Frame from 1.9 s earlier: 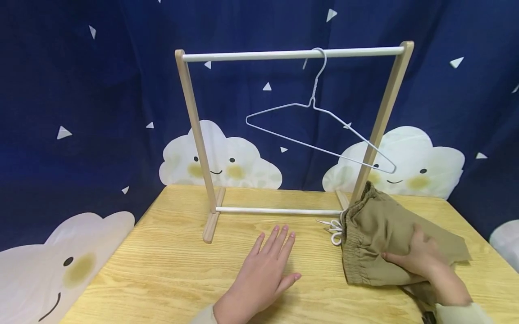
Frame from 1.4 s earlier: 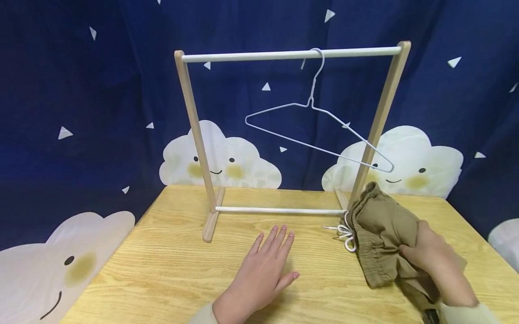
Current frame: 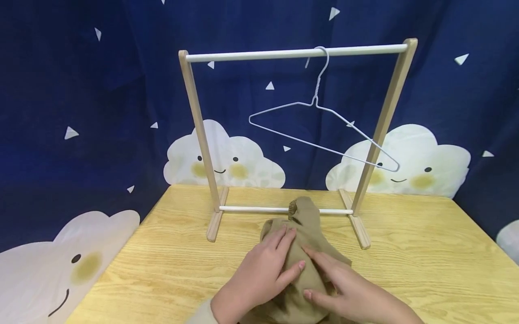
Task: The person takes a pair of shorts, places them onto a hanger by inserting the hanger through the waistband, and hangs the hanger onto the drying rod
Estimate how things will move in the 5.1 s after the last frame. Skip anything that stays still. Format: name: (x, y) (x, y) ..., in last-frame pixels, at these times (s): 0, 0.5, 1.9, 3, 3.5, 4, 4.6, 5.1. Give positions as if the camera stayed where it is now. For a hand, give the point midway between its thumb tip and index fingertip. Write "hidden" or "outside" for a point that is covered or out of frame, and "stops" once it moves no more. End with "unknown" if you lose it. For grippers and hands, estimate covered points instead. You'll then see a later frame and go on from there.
khaki drawstring shorts: (300, 265) (289, 258) (306, 260) (309, 263) (307, 263) (294, 265) stops
left hand: (302, 245) (278, 246) (262, 217) (246, 237) (281, 257) (297, 255) (272, 237) (281, 240)
right hand: (304, 268) (311, 252) (333, 220) (342, 241) (320, 251) (297, 267) (289, 271) (307, 279)

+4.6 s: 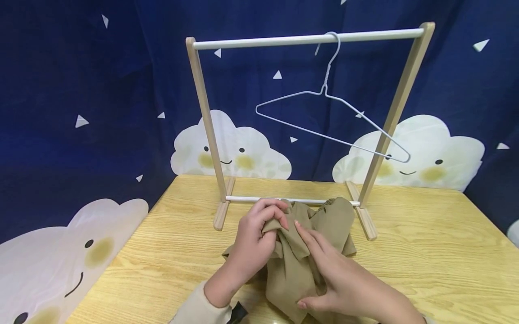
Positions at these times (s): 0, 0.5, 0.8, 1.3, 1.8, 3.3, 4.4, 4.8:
khaki drawstring shorts: (298, 252) (300, 252) (301, 248) (301, 248) (301, 245) (297, 245) (298, 239) (299, 237)
left hand: (280, 227) (288, 230) (306, 246) (306, 240) (283, 215) (296, 225) (275, 212) (266, 205)
right hand: (296, 261) (314, 269) (317, 242) (312, 240) (308, 235) (310, 239) (312, 244) (330, 232)

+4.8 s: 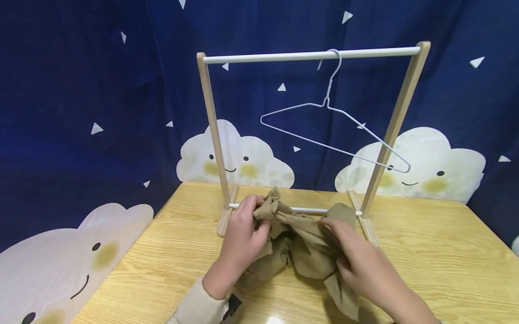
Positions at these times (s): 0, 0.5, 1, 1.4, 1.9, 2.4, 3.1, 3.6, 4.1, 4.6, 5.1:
khaki drawstring shorts: (302, 243) (304, 239) (300, 255) (296, 257) (299, 255) (302, 253) (292, 258) (293, 258) (292, 258) (295, 260) (291, 263)
left hand: (269, 211) (274, 210) (317, 244) (296, 242) (277, 222) (294, 233) (297, 234) (292, 233) (310, 241) (328, 266) (308, 252)
right hand: (332, 239) (345, 232) (319, 244) (310, 250) (330, 243) (331, 234) (325, 238) (316, 245) (332, 252) (337, 248) (328, 248)

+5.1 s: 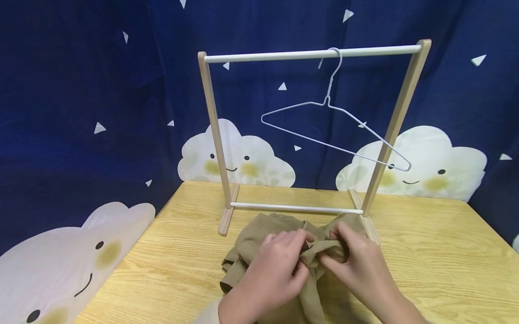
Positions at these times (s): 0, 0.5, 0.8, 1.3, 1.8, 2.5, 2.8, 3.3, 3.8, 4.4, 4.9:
khaki drawstring shorts: (292, 261) (288, 260) (285, 251) (290, 245) (288, 237) (272, 247) (271, 246) (271, 246) (269, 246) (272, 246) (282, 243)
left hand: (309, 250) (287, 232) (273, 218) (272, 223) (275, 231) (309, 243) (295, 243) (288, 233) (291, 242) stops
right hand: (329, 247) (337, 236) (346, 235) (355, 232) (352, 228) (308, 247) (308, 244) (329, 246) (342, 243) (336, 241) (355, 234)

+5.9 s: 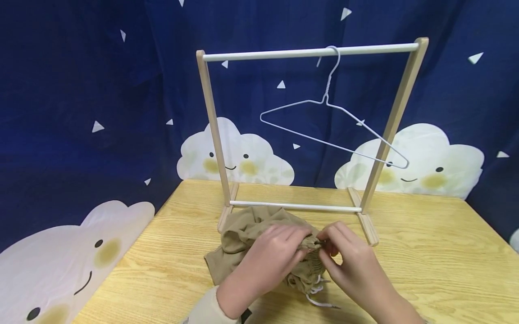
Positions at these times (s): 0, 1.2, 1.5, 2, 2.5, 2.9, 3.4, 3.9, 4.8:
khaki drawstring shorts: (274, 249) (289, 241) (295, 239) (293, 242) (289, 242) (290, 240) (294, 236) (297, 236) (299, 243)
left hand: (312, 238) (304, 227) (290, 224) (307, 231) (299, 233) (295, 225) (292, 220) (290, 220) (292, 224)
right hand: (324, 245) (332, 234) (330, 226) (322, 233) (308, 241) (307, 243) (326, 228) (332, 227) (323, 242)

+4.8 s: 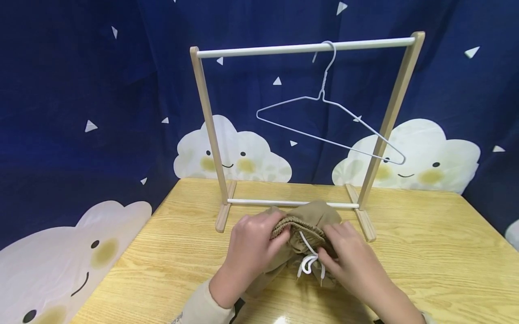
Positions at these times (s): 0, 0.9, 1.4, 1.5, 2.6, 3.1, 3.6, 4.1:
left hand: (289, 222) (288, 218) (296, 225) (296, 230) (288, 225) (287, 220) (303, 236) (298, 237)
right hand: (321, 240) (320, 237) (318, 235) (318, 235) (310, 236) (319, 237) stops

